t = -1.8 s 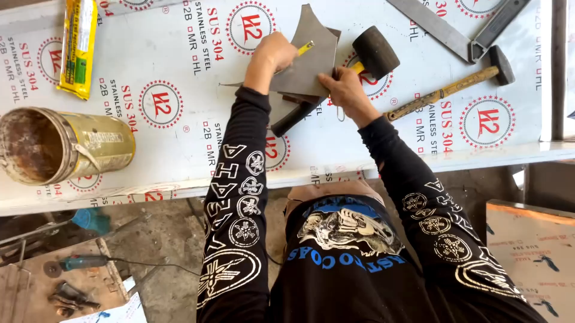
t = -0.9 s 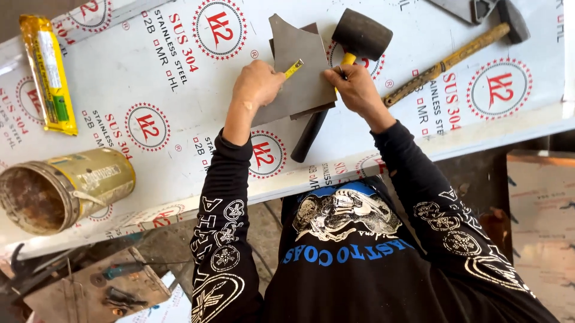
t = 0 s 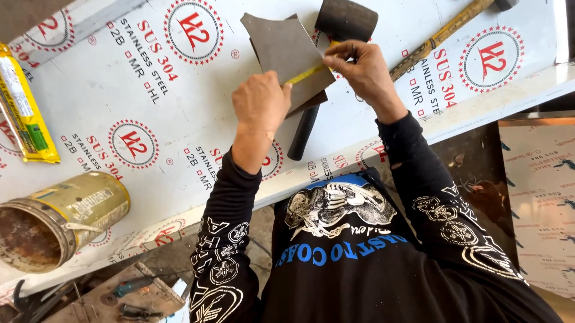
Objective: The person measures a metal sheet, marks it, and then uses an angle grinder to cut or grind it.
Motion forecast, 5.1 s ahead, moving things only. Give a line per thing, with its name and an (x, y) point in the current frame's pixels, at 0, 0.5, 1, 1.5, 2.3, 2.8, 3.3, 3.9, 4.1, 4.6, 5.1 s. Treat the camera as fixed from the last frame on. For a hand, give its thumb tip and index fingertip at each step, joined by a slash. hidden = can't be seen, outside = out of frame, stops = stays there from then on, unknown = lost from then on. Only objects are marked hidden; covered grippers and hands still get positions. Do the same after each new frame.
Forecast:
yellow tape measure: (296, 78) (304, 77) (303, 78) (303, 76) (304, 77) (303, 77) (304, 81) (303, 78) (303, 78) (303, 77) (288, 48)
thin metal scriber: (352, 61) (371, 92) (331, 80) (328, 80) (325, 79) (324, 79) (325, 73) (324, 77) (322, 78) (321, 86) (314, 64)
left hand: (290, 85)/(274, 89) (296, 86)/(276, 94) (295, 87)/(277, 94) (295, 88)/(277, 96) (296, 89)/(277, 95) (295, 89)/(277, 95) (294, 90)/(279, 95) (293, 87)/(277, 93) (293, 89)/(278, 94) (294, 88)/(278, 93) (278, 60)/(259, 66)
right hand: (328, 59)/(331, 54) (365, 70)/(359, 65) (330, 84)/(327, 74) (325, 83)/(322, 73) (325, 82)/(323, 74) (324, 81)/(322, 73) (324, 84)/(327, 82) (325, 80)/(324, 74) (323, 80)/(324, 75) (325, 87)/(328, 86) (316, 68)/(315, 63)

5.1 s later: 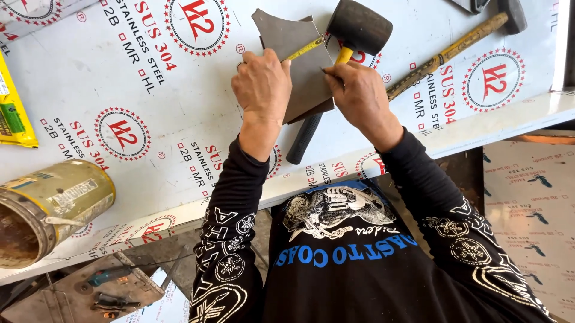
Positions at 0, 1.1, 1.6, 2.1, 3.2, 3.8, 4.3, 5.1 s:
yellow tape measure: (300, 52) (298, 53) (297, 55) (297, 53) (297, 53) (296, 52) (297, 53) (310, 76)
thin metal scriber: (327, 73) (314, 53) (314, 68) (315, 55) (303, 63) (305, 66) (303, 61) (340, 106)
left hand: (288, 64)/(268, 68) (287, 64)/(268, 69) (286, 64)/(268, 69) (286, 63)/(267, 68) (287, 62)/(267, 68) (286, 60)/(267, 67) (287, 61)/(267, 67) (300, 84)/(281, 87)
right hand: (328, 78)/(328, 72) (316, 57)/(319, 55) (317, 69)/(325, 71) (316, 57)/(321, 57) (306, 65)/(310, 65) (306, 69)/(313, 71) (305, 62)/(313, 64) (340, 110)/(343, 109)

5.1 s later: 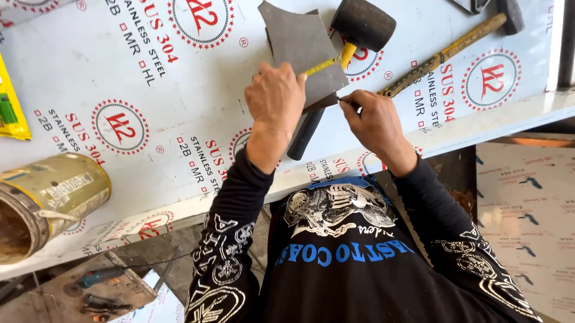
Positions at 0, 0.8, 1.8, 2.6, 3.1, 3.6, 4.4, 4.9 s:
grey metal sheet with curved edges: (304, 54) (304, 54) (304, 54) (304, 54) (304, 54) (315, 68) (322, 70) (322, 68)
yellow tape measure: (314, 70) (322, 85) (320, 87) (320, 87) (319, 86) (302, 137) (305, 42) (308, 31)
thin metal scriber: (343, 100) (330, 100) (326, 98) (329, 97) (336, 98) (338, 127) (369, 94) (368, 94)
left hand: (304, 78)/(284, 81) (313, 93)/(294, 98) (310, 97)/(292, 102) (309, 97)/(293, 101) (308, 94)/(291, 97) (307, 120)/(298, 132) (291, 48)/(273, 57) (295, 38)/(278, 43)
right hand: (344, 104)/(347, 103) (329, 105)/(331, 101) (327, 101)/(331, 100) (329, 100)/(335, 101) (338, 102)/(342, 102) (324, 132)/(327, 127) (363, 105)/(360, 97) (362, 99)/(362, 94)

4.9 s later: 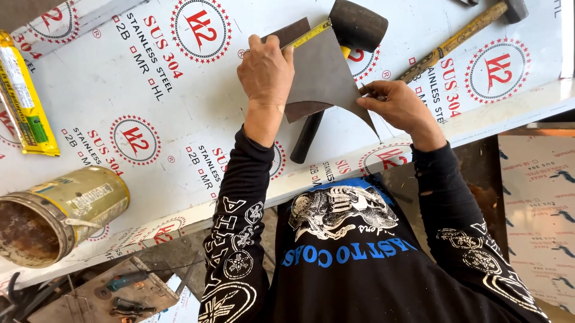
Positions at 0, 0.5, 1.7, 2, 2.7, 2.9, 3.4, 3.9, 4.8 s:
grey metal sheet with curved edges: (320, 74) (298, 72) stops
yellow tape measure: (303, 39) (287, 45) (280, 52) (280, 52) (279, 52) (279, 52) (279, 52) (279, 52) (304, 83)
thin metal scriber: (367, 95) (298, 68) (287, 60) (287, 61) (285, 59) (290, 73) (289, 63) (294, 66) (310, 94)
left hand: (290, 47)/(275, 53) (282, 54)/(268, 57) (273, 63)/(253, 72) (273, 63)/(252, 72) (273, 62)/(252, 71) (273, 63)/(253, 71) (273, 63)/(254, 72) (273, 62)/(253, 70) (293, 95)/(273, 103)
right hand: (361, 100)/(361, 95) (300, 74)/(295, 62) (292, 66)/(289, 58) (292, 66)/(290, 60) (300, 69)/(295, 64) (298, 75)/(300, 75) (292, 65)/(295, 63) (299, 70)/(305, 71) (313, 96)/(316, 94)

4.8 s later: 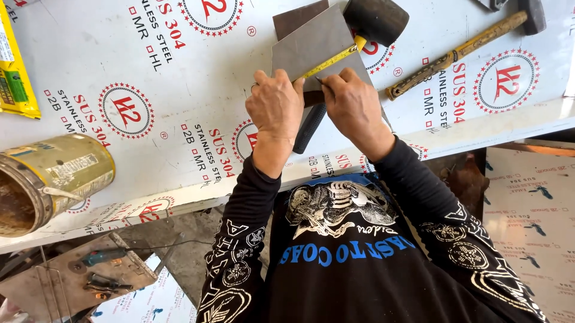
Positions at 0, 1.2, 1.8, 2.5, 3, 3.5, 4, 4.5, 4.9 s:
yellow tape measure: (317, 69) (317, 69) (318, 68) (207, 126) (214, 129) (222, 131) stops
thin metal scriber: (321, 82) (320, 79) (326, 85) (418, 12) outside (509, 14) (322, 131) (333, 114) (335, 111)
steel try square with black handle: (492, 4) (492, 4) (492, 4) outside outside (482, 76) (288, 112) (298, 93) (306, 81)
left hand: (303, 81)/(280, 86) (302, 81)/(281, 86) (303, 81)/(281, 86) (216, 114)/(184, 102) (225, 118)/(204, 113) (309, 58)/(312, 36) (283, 65)/(287, 77) (280, 43)/(266, 38) (291, 35)/(278, 26)
right hand: (324, 85)/(327, 83) (324, 82)/(331, 83) (328, 84)/(335, 86) (469, 2)/outside (449, 8)/outside (501, 67)/(463, 53) (308, 136)/(303, 139) (321, 115)/(315, 125) (323, 110)/(322, 127)

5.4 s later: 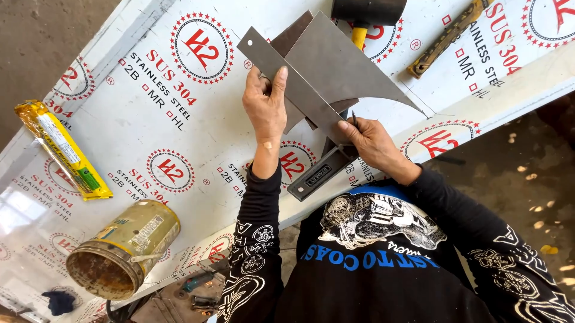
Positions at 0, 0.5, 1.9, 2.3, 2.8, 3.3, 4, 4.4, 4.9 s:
grey metal sheet with curved edges: (327, 66) (326, 66) (328, 63) (328, 63) (328, 63) (328, 63) (328, 63) (328, 63) (309, 64)
thin metal scriber: (355, 120) (360, 115) (361, 114) (359, 112) (330, 91) (294, 65) (366, 114) (376, 123) (529, 95)
steel try square with black handle: (314, 108) (315, 105) (314, 104) (321, 102) (317, 112) (311, 117) (321, 122) (337, 126) (491, 106)
left hand: (284, 68)/(273, 68) (284, 69)/(274, 74) (288, 66)/(250, 53) (319, 100)/(281, 57) (324, 106)/(280, 56) (322, 109)/(281, 58) (322, 106)/(279, 56) (305, 103)/(251, 79) (260, 101)/(257, 93)
right hand: (342, 125)/(341, 135) (346, 118)/(342, 129) (347, 117)/(344, 129) (347, 117)/(341, 120) (345, 99)/(343, 67) (310, 73)/(300, 62) (359, 122)/(367, 109) (369, 143)/(374, 147) (500, 117)/(500, 108)

